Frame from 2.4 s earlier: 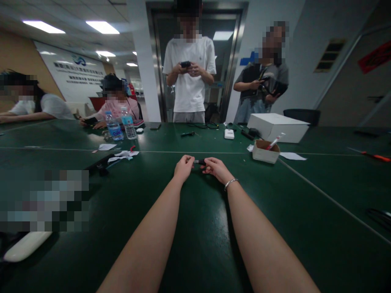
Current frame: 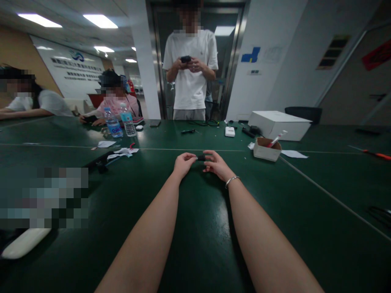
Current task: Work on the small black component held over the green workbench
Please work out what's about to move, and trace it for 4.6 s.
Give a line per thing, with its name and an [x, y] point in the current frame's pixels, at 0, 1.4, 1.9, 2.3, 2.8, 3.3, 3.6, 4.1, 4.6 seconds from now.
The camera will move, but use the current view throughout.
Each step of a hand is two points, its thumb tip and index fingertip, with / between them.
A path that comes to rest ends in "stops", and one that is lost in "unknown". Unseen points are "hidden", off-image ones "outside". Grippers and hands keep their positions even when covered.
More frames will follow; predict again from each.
left hand: [196, 158]/[196, 157] [196, 156]/[196, 157] [196, 158]/[196, 156] [197, 159]/[196, 158] [197, 159]/[196, 158] [191, 152]/[191, 163] stops

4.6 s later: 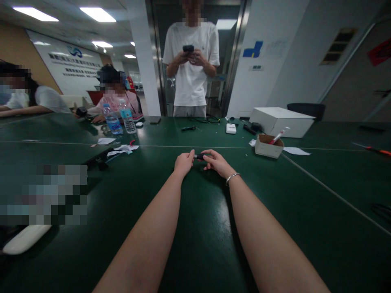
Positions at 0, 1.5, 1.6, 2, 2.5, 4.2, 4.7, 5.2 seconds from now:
left hand: [194, 150]/[194, 162] [194, 153]/[197, 153] stops

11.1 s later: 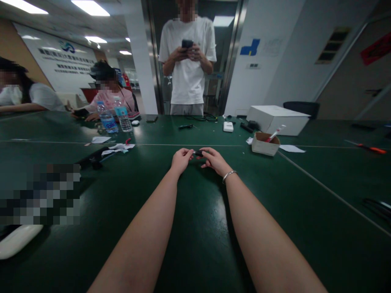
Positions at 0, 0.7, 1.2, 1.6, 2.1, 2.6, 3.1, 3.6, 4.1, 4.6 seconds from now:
left hand: [194, 150]/[193, 153] [193, 150]/[191, 162] [194, 152]/[193, 156] [194, 152]/[193, 150] stops

